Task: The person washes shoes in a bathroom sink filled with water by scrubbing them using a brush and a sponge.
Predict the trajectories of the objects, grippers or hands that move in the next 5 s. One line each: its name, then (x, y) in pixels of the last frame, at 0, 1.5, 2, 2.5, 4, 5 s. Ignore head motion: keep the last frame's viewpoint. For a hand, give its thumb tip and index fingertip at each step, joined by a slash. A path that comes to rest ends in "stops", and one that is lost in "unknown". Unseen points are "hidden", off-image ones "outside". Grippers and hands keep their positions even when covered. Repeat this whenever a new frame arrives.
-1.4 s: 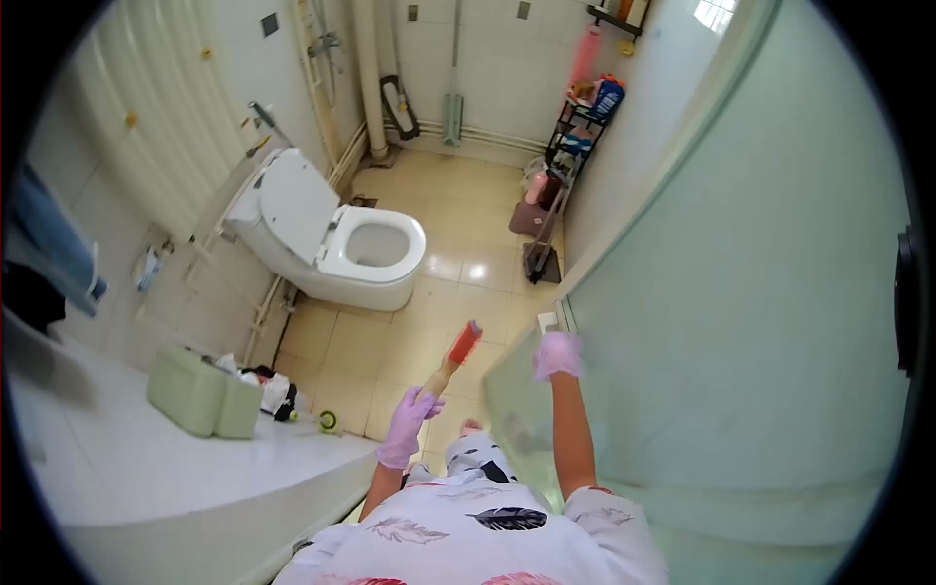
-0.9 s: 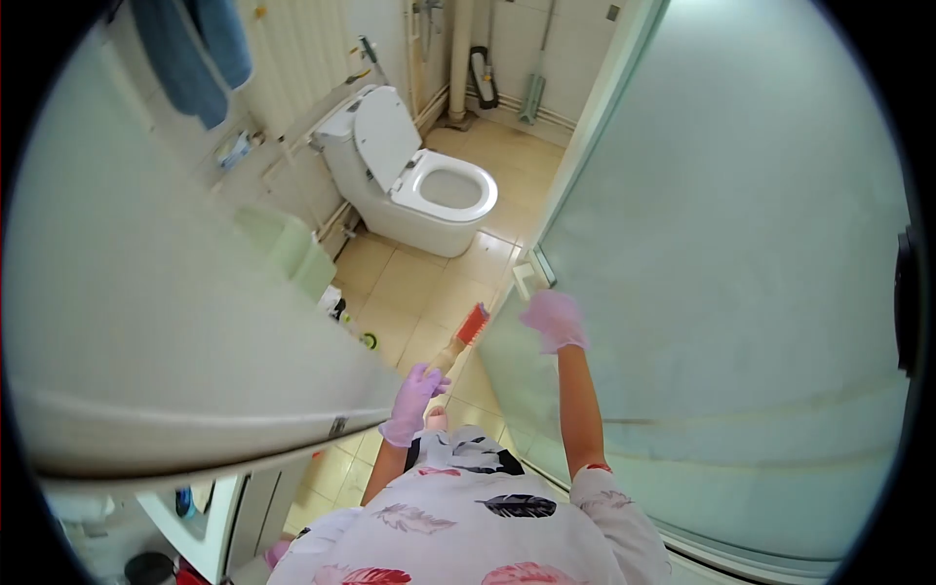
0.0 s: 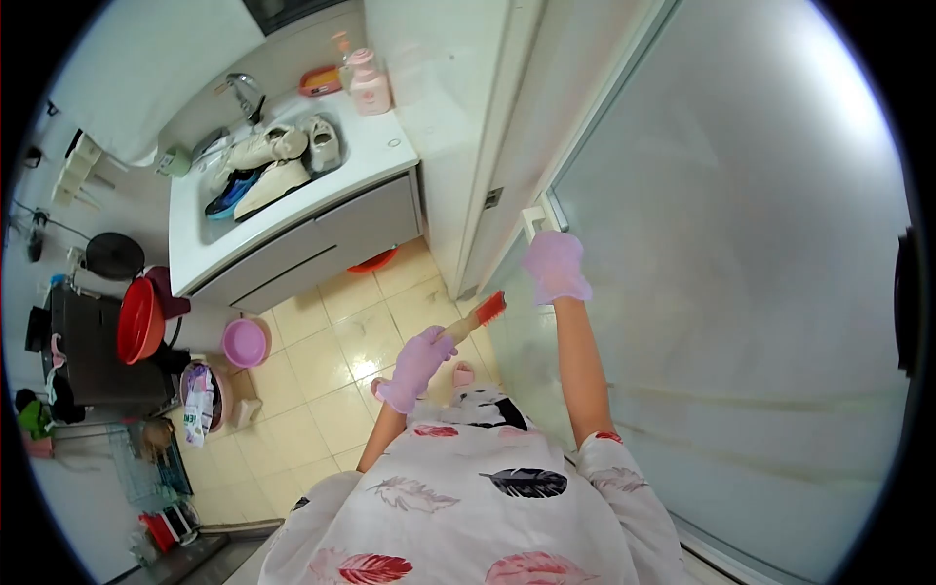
wooden brush with red bristles: (471, 322) (346, 301) (316, 340) (366, 330) (321, 315) (255, 184)
frosted glass door: (709, 307) (666, 303) stops
left hand: (448, 340)/(450, 339) (306, 356)/(312, 341) (289, 347)/(298, 343) (247, 462)/(262, 458) (162, 407)/(168, 397) (143, 160)/(157, 141)
right hand: (538, 259)/(540, 259) (402, 360)/(390, 332) (330, 346)/(333, 335) (367, 346)/(379, 331) (314, 325)/(329, 313) (250, 189)/(263, 183)

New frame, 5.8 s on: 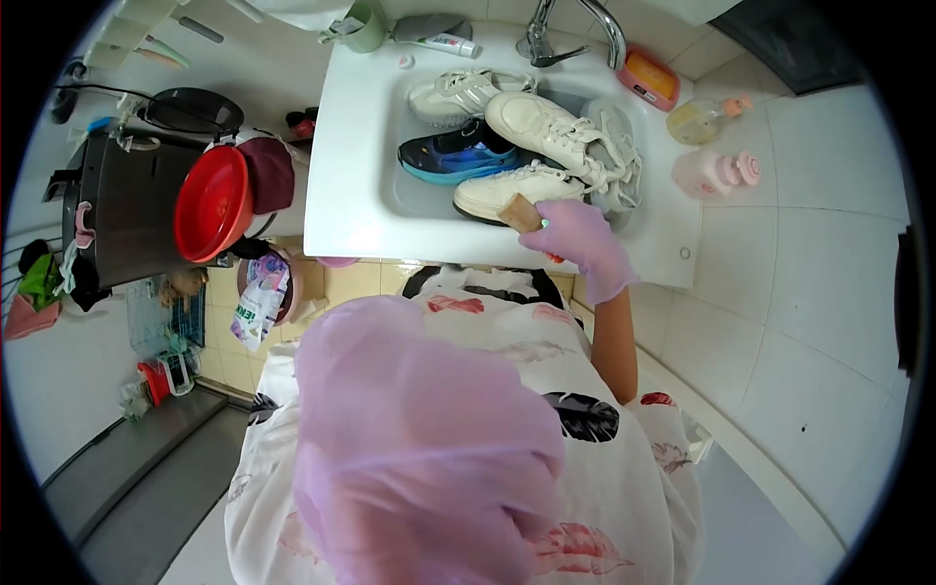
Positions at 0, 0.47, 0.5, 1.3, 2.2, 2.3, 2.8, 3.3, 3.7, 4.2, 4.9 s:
wooden brush with red bristles: (532, 225) (515, 219) (515, 218) (339, 188) (408, 169) (409, 176) (397, 175) (343, 150) (342, 149) (345, 148) (341, 101)
blue and black sneaker: (456, 155) (456, 155) (456, 155) (456, 155) (440, 143) (443, 144) (451, 149) (469, 175) (466, 173) (458, 179) (457, 175)
left hand: (480, 495)/(570, 475) (503, 204)/(490, 199) (502, 214)/(491, 216) (317, 221)/(327, 237) (388, 172)/(399, 187) (394, 172)/(404, 193) (372, 186)/(384, 205) (333, 177)/(353, 187) (332, 170)/(350, 175) (342, 177)/(337, 170) (328, 123)/(331, 117)
right hand: (533, 240)/(545, 232) (514, 225)/(517, 220) (508, 224)/(512, 218) (414, 201)/(415, 193) (445, 151)/(435, 129) (435, 139)/(425, 120) (450, 138)/(446, 115) (472, 166)/(471, 155) (460, 158)/(462, 151) (455, 199)/(452, 166) (453, 186)/(455, 166)

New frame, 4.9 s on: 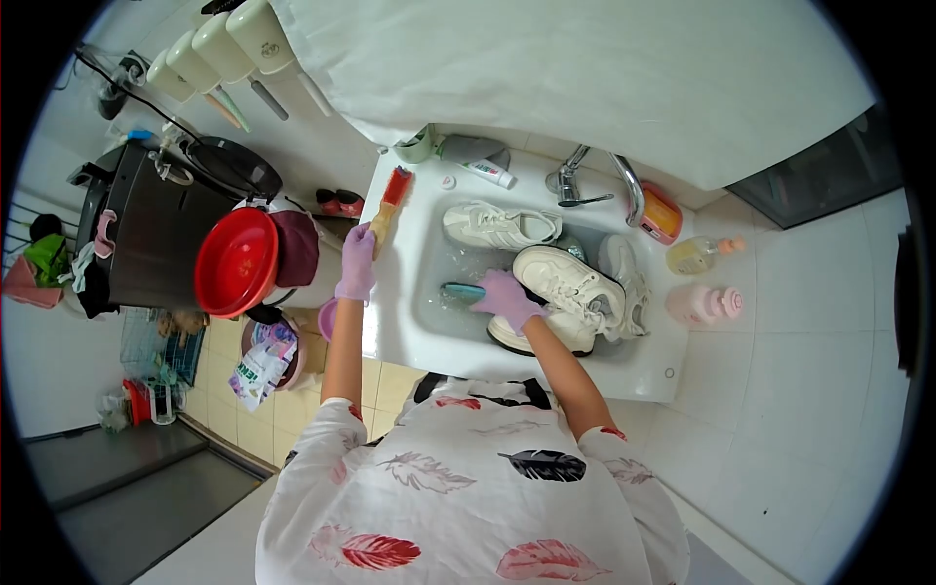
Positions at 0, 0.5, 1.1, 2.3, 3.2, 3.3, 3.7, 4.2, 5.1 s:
blue and black sneaker: (477, 295) (472, 292) (459, 286) (465, 290) stops
left hand: (372, 231)/(374, 224) (369, 231)/(370, 220) (293, 299)/(295, 290) (222, 255)/(240, 246) (169, 476)/(179, 490) (172, 486)/(181, 499) (184, 491)/(191, 505) (200, 505)/(205, 518) (385, 467)/(410, 478)
right hand: (475, 310)/(479, 290) (471, 305)/(479, 287) (458, 299)/(466, 278) (445, 285)/(458, 270) (444, 296)/(454, 285) (444, 296)/(453, 285) (445, 298)/(452, 286) (448, 302)/(454, 286) (473, 295)/(483, 276)

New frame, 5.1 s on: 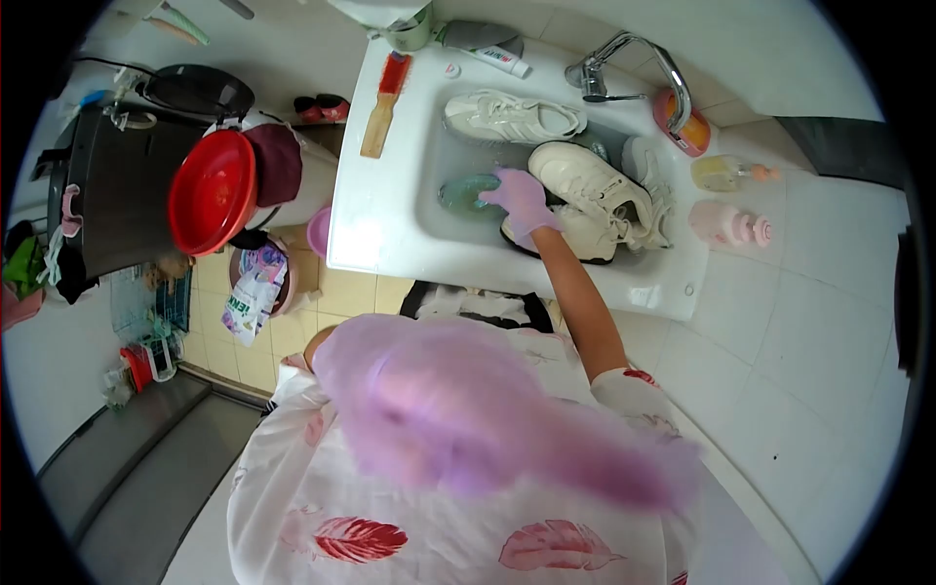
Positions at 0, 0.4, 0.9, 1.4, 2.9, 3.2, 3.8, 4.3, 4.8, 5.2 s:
blue and black sneaker: (480, 196) (486, 201) (491, 186) (484, 180) (439, 178) (429, 180) (411, 187) (435, 183) (452, 143) (464, 134)
cream sneaker with black sole: (589, 189) (589, 189) (589, 189) (589, 189) (589, 187) (561, 175) (502, 169) (494, 174) (498, 169) (519, 168)
white mesh sneaker: (515, 118) (515, 118) (515, 118) (515, 118) (515, 118) (515, 118) (515, 118) (515, 118) (522, 127) (534, 113)
left hand: (438, 471)/(470, 472) (458, 209)/(475, 203) (474, 199)/(478, 162) (480, 199)/(439, 164) (456, 207)/(429, 172) (444, 210)/(422, 174) (429, 217)/(403, 183) (452, 214)/(428, 179) (481, 167)/(440, 137) (489, 154)/(445, 122)
right hand: (485, 195)/(494, 174) (493, 214)/(502, 199) (486, 199)/(497, 175) (494, 193)/(512, 177) (630, 198)/(632, 182) (602, 193)/(601, 172) (549, 183)/(536, 152) (533, 174)/(539, 159) (512, 178)/(512, 163) (544, 164)/(549, 166)

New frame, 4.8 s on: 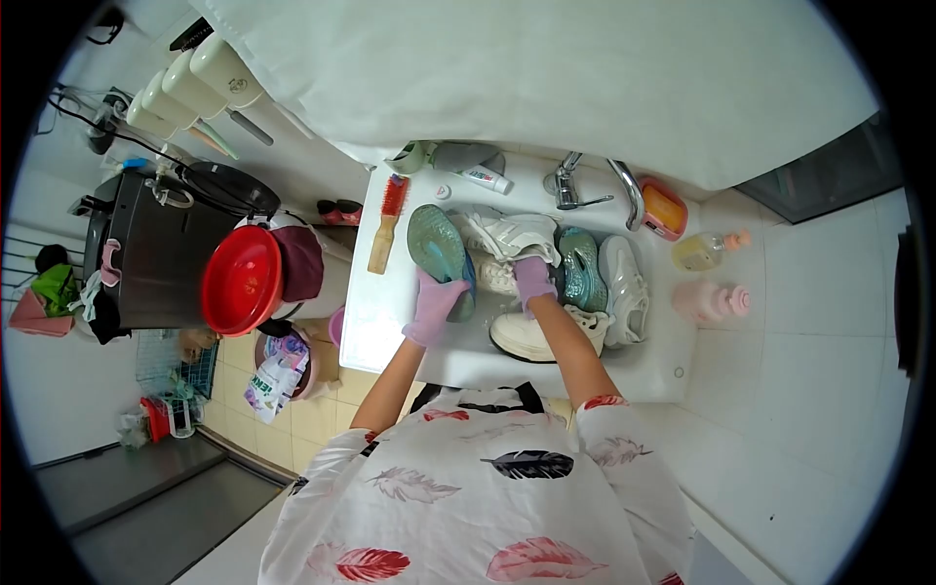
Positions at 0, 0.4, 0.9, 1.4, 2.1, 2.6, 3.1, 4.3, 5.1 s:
blue and black sneaker: (442, 263) (453, 252) (449, 259) (439, 280) (437, 291) (415, 295) (397, 308) (531, 306) (532, 299)
cream sneaker with black sole: (499, 273) (512, 275) (509, 279) (506, 284) (541, 298) (502, 268) (469, 302) (677, 383) (702, 341)
white mesh sneaker: (513, 235) (495, 236) stops
left hand: (465, 284)/(432, 257) (475, 270)/(438, 242) (473, 283)/(449, 258) (463, 308)/(435, 286) (447, 322)/(436, 292) (417, 323)/(414, 299) (393, 328)/(398, 311) (517, 327)/(521, 314) (522, 321)/(524, 308)
right hand: (511, 282)/(510, 268) (531, 271)/(537, 272) (537, 286)/(545, 274) (542, 278)/(530, 264) (596, 290)/(589, 278) (553, 293)/(556, 270) (512, 310)/(512, 291) (673, 409)/(679, 395) (700, 363)/(705, 352)

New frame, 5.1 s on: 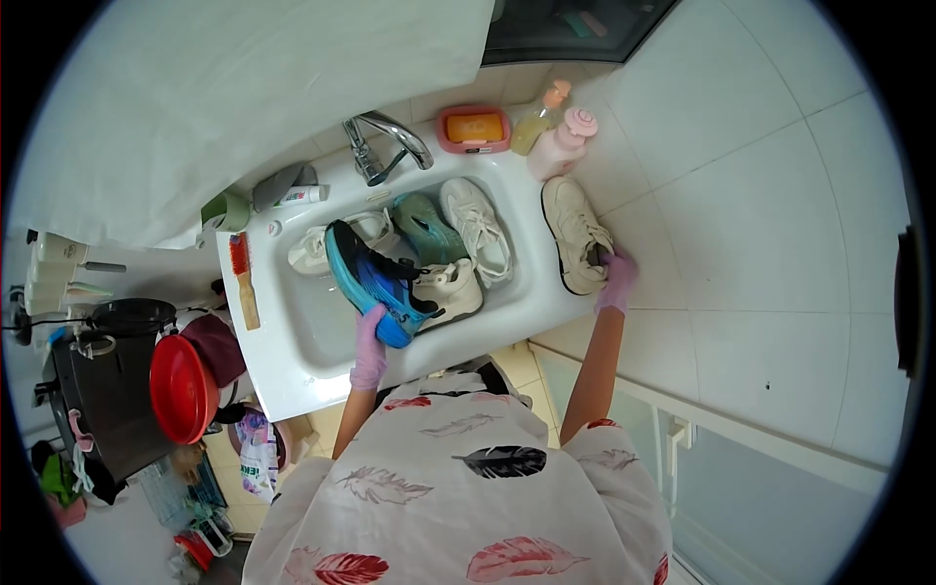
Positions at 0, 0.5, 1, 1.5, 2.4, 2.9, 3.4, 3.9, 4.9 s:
blue and black sneaker: (377, 284) (362, 299) (346, 324) (346, 332) (358, 307) (364, 306) (370, 304) (355, 314) hidden
cream sneaker with black sole: (578, 234) (558, 247) stops
cream sneaker with black sole: (446, 294) (446, 294) (429, 296) (422, 286) (563, 228) (596, 230) (596, 224) (604, 226) (604, 226)
left hand: (373, 309)/(377, 295) (359, 321)/(362, 308) (340, 345)/(348, 326) (345, 355)/(351, 338) (349, 328)/(360, 311) unknown
right hand: (605, 255)/(607, 242) (536, 239)/(542, 232) (440, 305)/(448, 275) (417, 286)/(444, 278) (576, 246)/(603, 251) (608, 235)/(621, 251) (606, 231)/(620, 246) (465, 267)/(480, 252) (448, 264)/(455, 257)

